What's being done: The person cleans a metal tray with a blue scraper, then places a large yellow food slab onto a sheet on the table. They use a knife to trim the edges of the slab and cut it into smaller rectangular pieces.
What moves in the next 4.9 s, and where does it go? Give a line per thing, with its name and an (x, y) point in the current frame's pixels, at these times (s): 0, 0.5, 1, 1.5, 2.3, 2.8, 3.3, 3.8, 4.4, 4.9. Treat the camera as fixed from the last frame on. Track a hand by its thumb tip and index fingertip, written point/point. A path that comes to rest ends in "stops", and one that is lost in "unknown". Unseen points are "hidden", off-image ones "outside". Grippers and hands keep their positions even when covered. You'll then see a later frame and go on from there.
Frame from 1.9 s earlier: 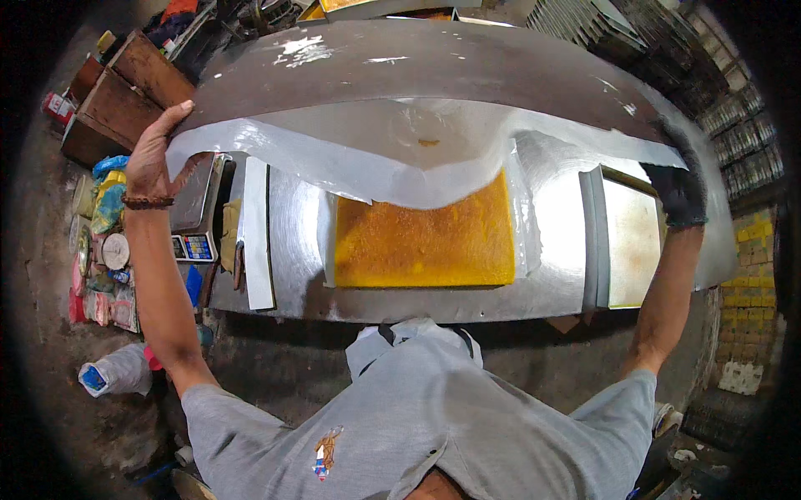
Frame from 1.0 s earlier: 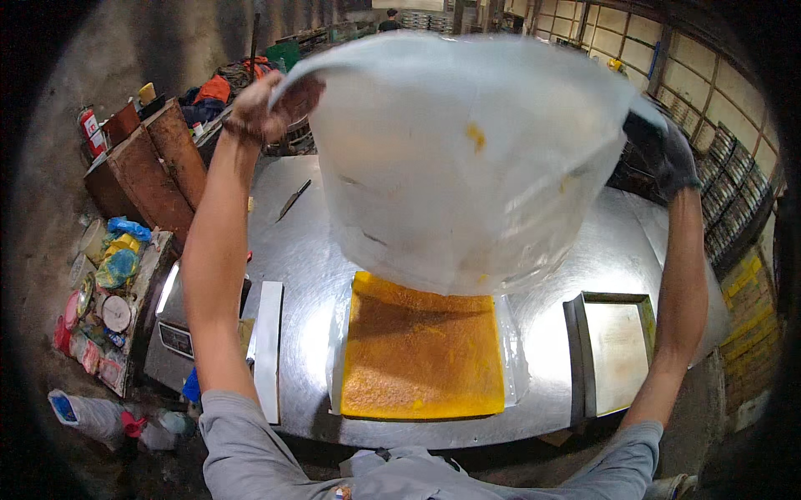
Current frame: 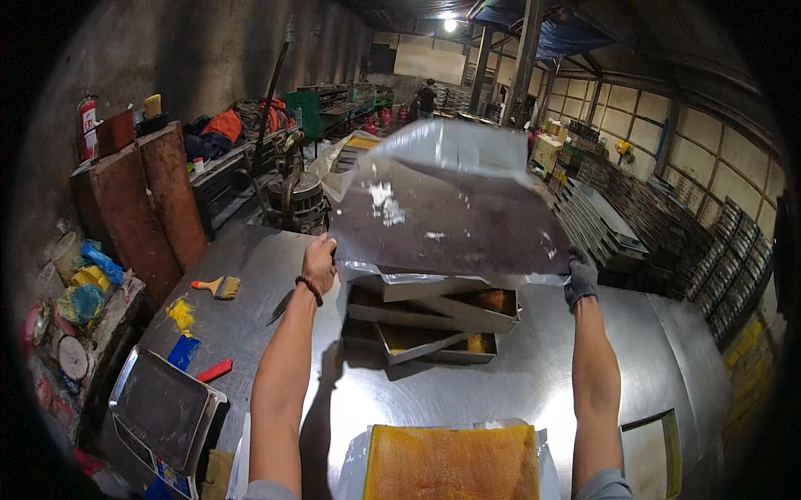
dark brown board with plastic liner: (448, 219) (450, 240) (439, 239) stops
yellow food slab on plastic sheet: (453, 472) (453, 472) (453, 472) outside outside outside (446, 494) outside outside outside
worn white square board: hidden hidden hidden (537, 432) (545, 492) (541, 471) (536, 469) (564, 454) (647, 383) (224, 455)
left hand: (331, 240)/(339, 236) (341, 252)/(345, 257) (271, 442)/(258, 408) outside outside outside outside outside outside outside/(224, 499)
right hand: (570, 257)/(570, 245) (571, 275)/(569, 271) (560, 476)/(557, 474) (526, 451)/(527, 443) outside outside outside (604, 465)/(600, 471) (700, 458)/(700, 453) outside

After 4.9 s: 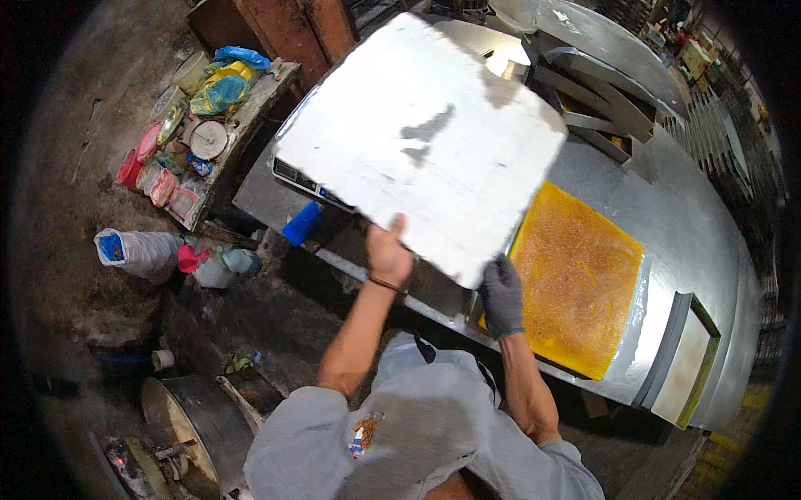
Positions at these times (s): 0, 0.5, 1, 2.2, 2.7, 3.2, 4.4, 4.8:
yellow food slab on plastic sheet: (576, 278) (576, 278) (571, 285) (577, 254) stops
worn white square board: (423, 144) (331, 137) (341, 137) stops
long steel knife with dark handle: (389, 218) (389, 218) (389, 218) (389, 218) (388, 217) (452, 272) (552, 352) (552, 353)
left hand: (407, 217)/(398, 197) (294, 183)/(297, 179) (469, 332)/(488, 286) (465, 302)/(469, 275) (379, 240)/(365, 230) (441, 292)/(439, 284) (532, 300)/(546, 297) (530, 300)/(546, 299)
right hand: (486, 267)/(486, 259) (511, 347)/(522, 332) (558, 376)/(595, 354) (563, 333)/(572, 315) (503, 310)/(512, 295) (474, 298)/(477, 285) (540, 394)/(552, 384) (539, 391)/(549, 385)

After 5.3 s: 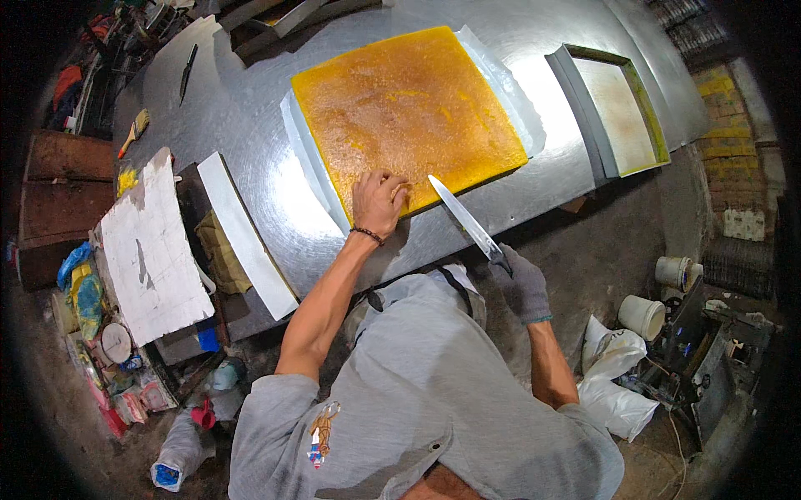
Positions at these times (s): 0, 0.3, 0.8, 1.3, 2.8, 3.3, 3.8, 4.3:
long steel knife with dark handle: (469, 225) (474, 226) (478, 221) (438, 141) (420, 59) (412, 43) (419, 24) (412, 20)
left hand: (405, 190)/(404, 182) (416, 184)/(415, 181) (417, 183)/(412, 181) (239, 356)/(247, 358) (321, 388)/(329, 399) (326, 356)/(332, 366) (306, 112)/(302, 107) (350, 62)/(362, 64)
right hand: (493, 266)/(502, 246) (497, 271)/(508, 250) (497, 267)/(507, 249) (483, 184)/(483, 164) (450, 76)/(451, 79) (444, 49)/(459, 60) (460, 24)/(464, 31) (456, 19)/(452, 22)

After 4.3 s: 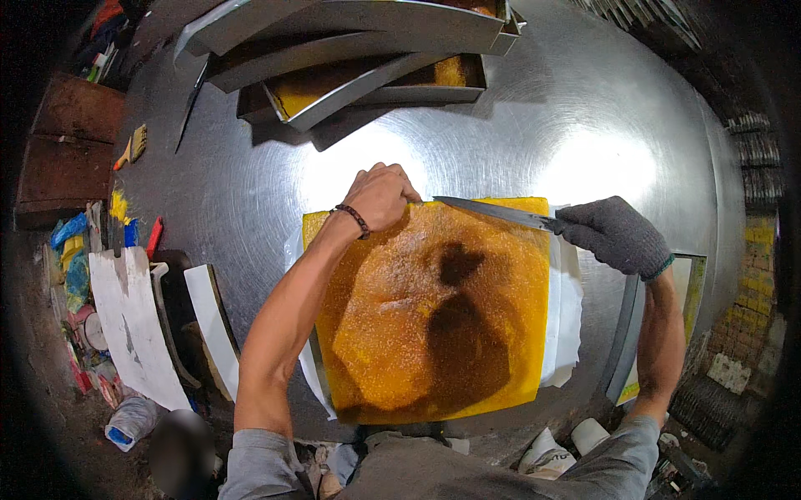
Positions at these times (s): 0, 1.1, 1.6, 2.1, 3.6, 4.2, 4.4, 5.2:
long steel knife with dark handle: (507, 214) (490, 208) (492, 250) (492, 245) (473, 288) (438, 410) (411, 412) (289, 461)
left hand: (396, 198)/(412, 201) (406, 199)/(408, 197) (395, 199)/(415, 199) (397, 199)/(416, 200) (394, 256)/(387, 248) (270, 431)/(274, 427) (245, 458)/(244, 451) (225, 444)/(235, 436)
right hand: (565, 230)/(557, 216) (551, 217)/(543, 205) (546, 284)/(544, 264) (545, 283)/(544, 263) (537, 328)/(535, 300) (512, 439)/(509, 413) (483, 448)/(482, 423) (339, 496)/(333, 481)

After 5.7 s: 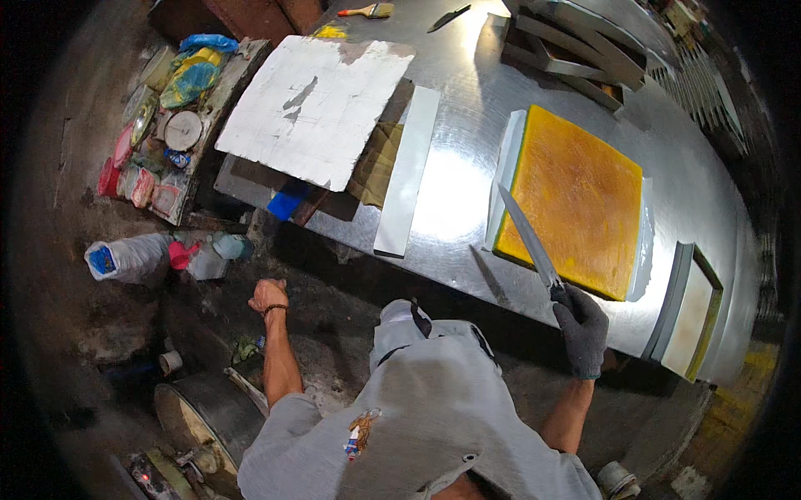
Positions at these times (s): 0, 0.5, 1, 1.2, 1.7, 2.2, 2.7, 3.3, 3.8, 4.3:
long steel knife with dark handle: (536, 250) (543, 262) (564, 269) (588, 272) (596, 283) (562, 280) (615, 212) (588, 308) (580, 262) (571, 249)
long white straightedge strip: (408, 169) (408, 169) (408, 169) (408, 169) (410, 161) (503, 189) (539, 213) (535, 204) (530, 187) (534, 183)
left hand: (284, 280)/(272, 276) (379, 193)/(362, 170) (357, 190)/(359, 178) (381, 198)/(367, 196) (420, 181)/(402, 146) (496, 191)/(513, 176) (507, 189)/(520, 188) (535, 185)/(516, 135) (546, 196)/(527, 141) (549, 192)/(533, 143)
right hand: (557, 307)/(565, 290) (561, 327)/(571, 311) (565, 330)/(572, 318) (576, 331)/(581, 320) (582, 344)/(585, 334) (526, 309)/(531, 314) (607, 278)/(623, 280) (517, 316)/(526, 322) (512, 277)/(520, 285) (514, 271)/(517, 276)

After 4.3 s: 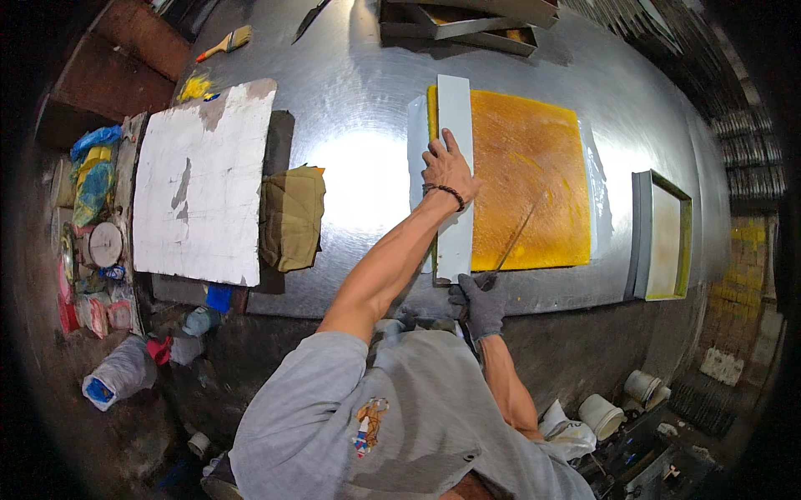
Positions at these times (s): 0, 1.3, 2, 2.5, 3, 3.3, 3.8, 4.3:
long steel knife with dark handle: (517, 235) (504, 236) (505, 240) (508, 245) (510, 235) (521, 226) (509, 206) (498, 177)
left hand: (475, 182)/(440, 133) (473, 174)/(437, 133) (472, 176)/(439, 130) (464, 170)/(442, 131) (458, 178)/(435, 126) (450, 176)/(439, 131) (442, 191)/(434, 133) (460, 198)/(442, 141)
right hand: (462, 279)/(468, 281) (471, 272)/(480, 276) (473, 270)/(477, 274) (474, 270)/(477, 273) (470, 272)/(471, 275) (494, 275)/(502, 268) (498, 264)/(514, 235) (497, 235)/(511, 208)

